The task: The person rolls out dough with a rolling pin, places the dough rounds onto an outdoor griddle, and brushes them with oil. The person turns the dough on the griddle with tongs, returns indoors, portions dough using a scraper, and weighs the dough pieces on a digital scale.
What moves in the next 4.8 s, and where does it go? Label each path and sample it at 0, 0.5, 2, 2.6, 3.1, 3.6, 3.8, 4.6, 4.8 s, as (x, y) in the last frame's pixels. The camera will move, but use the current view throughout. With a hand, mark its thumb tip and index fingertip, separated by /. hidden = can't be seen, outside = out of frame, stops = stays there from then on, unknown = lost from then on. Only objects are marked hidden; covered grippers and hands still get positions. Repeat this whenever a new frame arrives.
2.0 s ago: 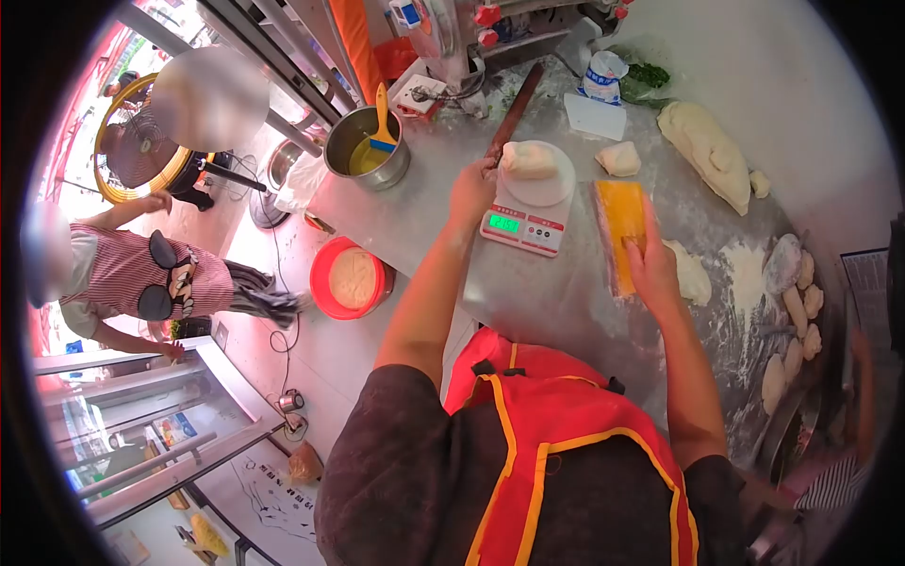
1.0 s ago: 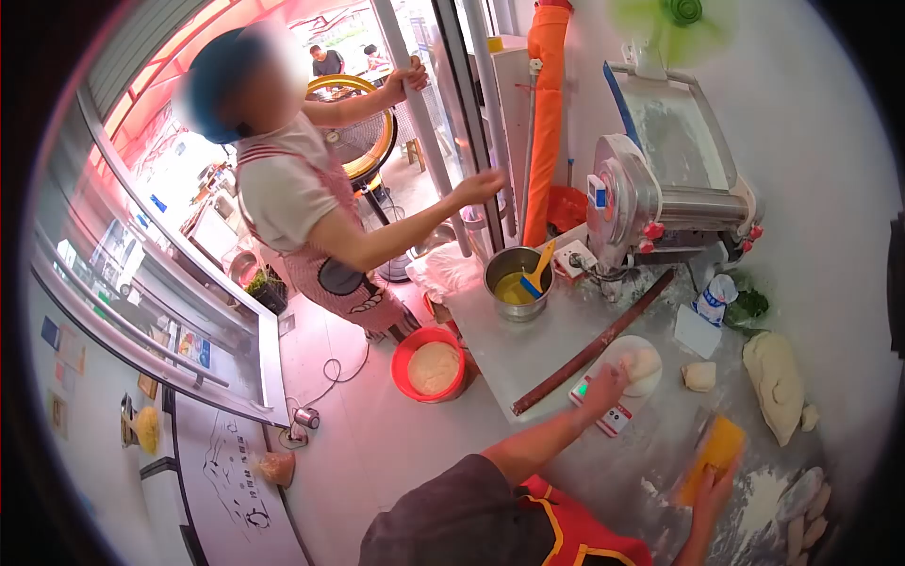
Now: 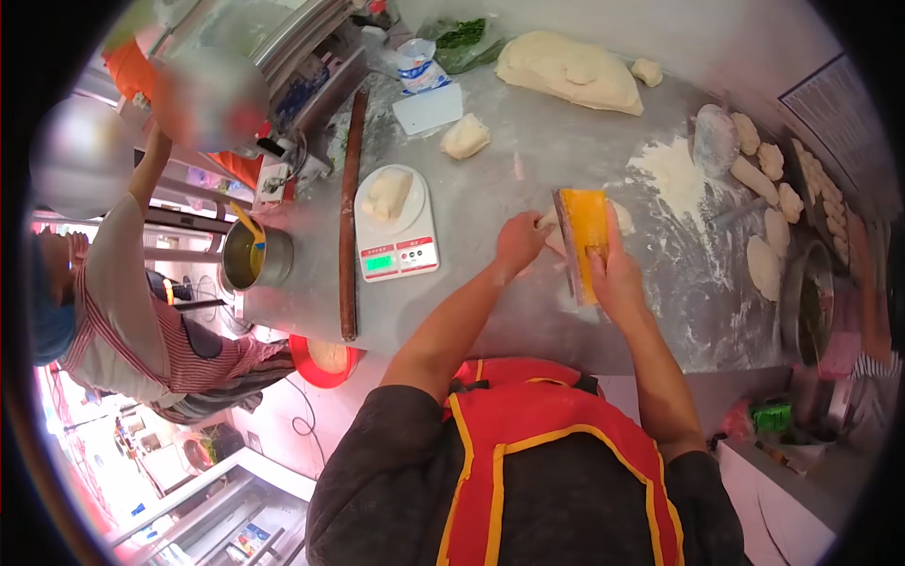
yellow dough scraper: (584, 241) (549, 228) (546, 225) (547, 235) (549, 236) (547, 236) (498, 228) (352, 229) (370, 246)
left hand: (553, 226)/(544, 221) (540, 233)/(531, 230) (398, 194)/(371, 185) (322, 203)/(329, 201) (338, 208)/(336, 199) (377, 211)/(368, 213) (378, 213)/(371, 211) (367, 224)/(366, 229) (343, 237)/(346, 239)
right hand: (597, 254)/(615, 205) (559, 254)/(561, 207) (553, 244)/(557, 198) (554, 246)/(556, 198) (558, 244)/(556, 197) (554, 241)/(554, 192) (511, 234)/(505, 181) (388, 249)/(349, 215) (407, 261)/(371, 224)

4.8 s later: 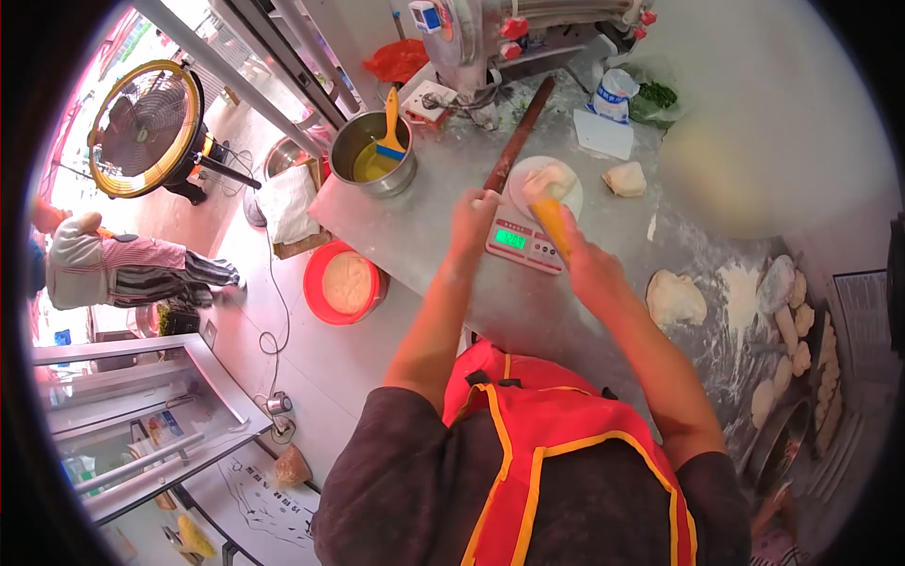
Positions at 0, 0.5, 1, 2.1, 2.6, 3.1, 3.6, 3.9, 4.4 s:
yellow dough scraper: (552, 226) (621, 315) (645, 332) (547, 209) (603, 270) (667, 347) (675, 359) (680, 362) (596, 230)
left hand: (496, 197)/(494, 200) (487, 185)/(487, 180) (543, 179)/(530, 160) (527, 213)/(524, 217) (509, 214)/(499, 215) (505, 189)/(516, 202) (548, 173)/(534, 164) (552, 189)/(527, 169) (539, 211)/(529, 210)
right hand: (575, 259)/(570, 209) (631, 326)/(648, 284) (651, 344)/(675, 307) (583, 239)/(557, 197) (624, 287)/(617, 241) (674, 357)/(695, 321) (680, 373)/(703, 339) (685, 374)/(711, 345) (623, 264)/(617, 220)

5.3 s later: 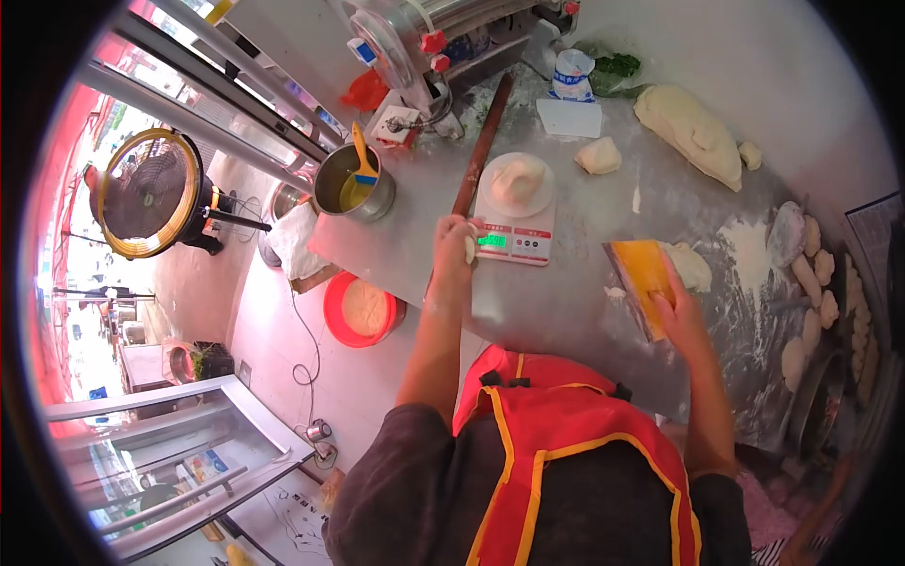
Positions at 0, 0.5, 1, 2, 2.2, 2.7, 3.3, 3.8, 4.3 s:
yellow dough scraper: (643, 286) (667, 315) (696, 342) (681, 242) (680, 246) stops
small dough piece: (518, 183) (518, 182) (542, 181) (607, 193) stops
small dough piece: hidden hidden hidden (636, 245) (545, 186) (524, 187) (524, 187) (527, 181) (527, 178)
left hand: (468, 225)/(468, 220) (486, 166)/(482, 166) (546, 180)/(531, 163) (637, 242)/(624, 223) (541, 179)/(533, 180) (461, 162)/(470, 160) (501, 147)/(498, 136) (549, 197)/(530, 168) (524, 164)/(503, 153)
right hand: (660, 295)/(665, 252) (679, 333)/(695, 293) (705, 358)/(727, 328) (683, 264)/(700, 227) (682, 263)/(701, 228) (686, 260)/(697, 225) (689, 261)/(700, 225) (684, 259)/(698, 231) (688, 262)/(699, 238)

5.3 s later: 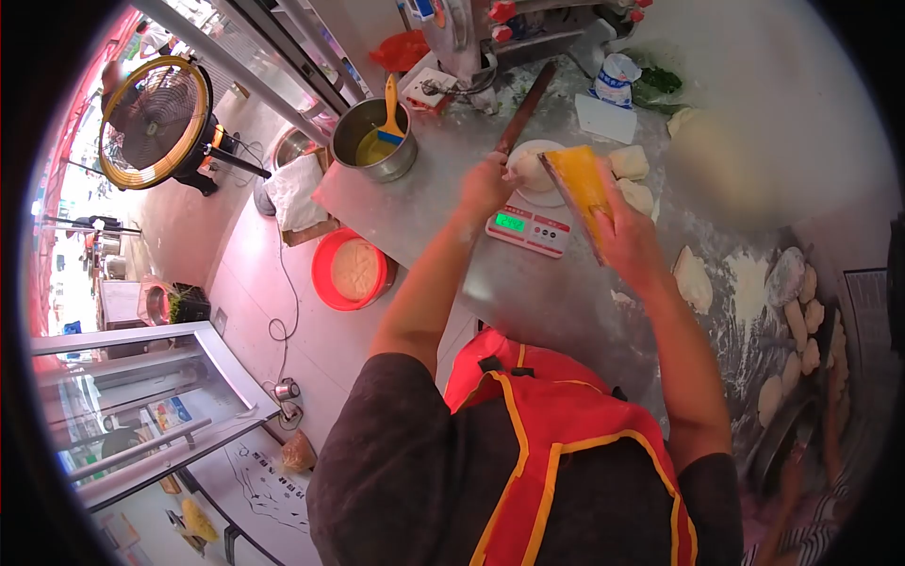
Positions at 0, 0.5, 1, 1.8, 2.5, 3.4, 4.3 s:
yellow dough scraper: (580, 195) (541, 175) (527, 179) (647, 297) (636, 300) (575, 188) (647, 317)
left hand: (522, 178)/(507, 165) (519, 183)/(514, 180) (514, 183)/(514, 187) (541, 249)/(536, 239) (571, 268)/(567, 261) (538, 176)/(533, 165) (576, 295)/(585, 289)
right hand: (603, 214)/(606, 161) (570, 208)/(555, 158) (552, 208)/(537, 160) (657, 304)/(673, 263) (648, 308)/(666, 266) (593, 223)/(598, 174) (660, 324)/(678, 299)

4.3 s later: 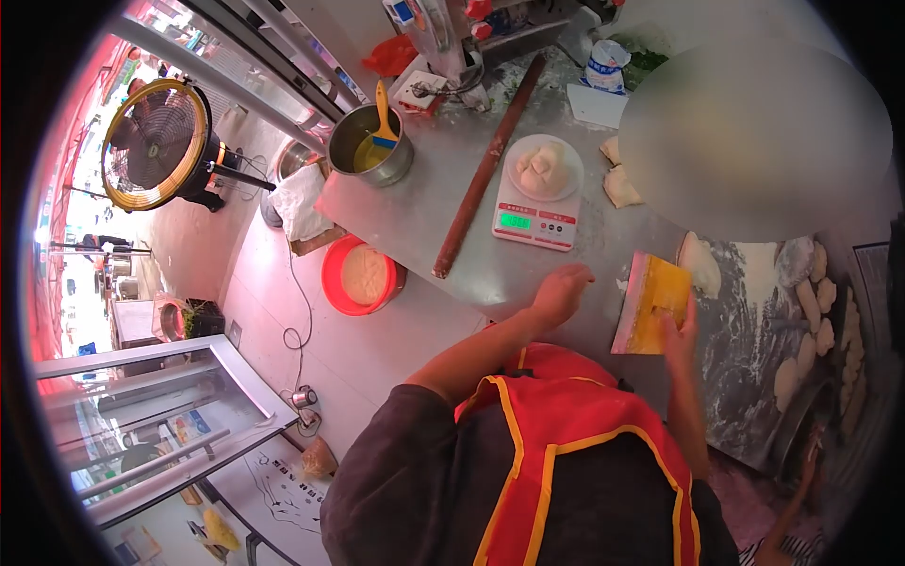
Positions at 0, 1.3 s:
yellow dough scraper: (653, 304) (649, 322)
small dough piece: (542, 167) (652, 233)
left hand: (580, 286)/(588, 280) (667, 248)/(656, 216)
right hand: (667, 312)/(684, 284) (674, 328)/(688, 304)

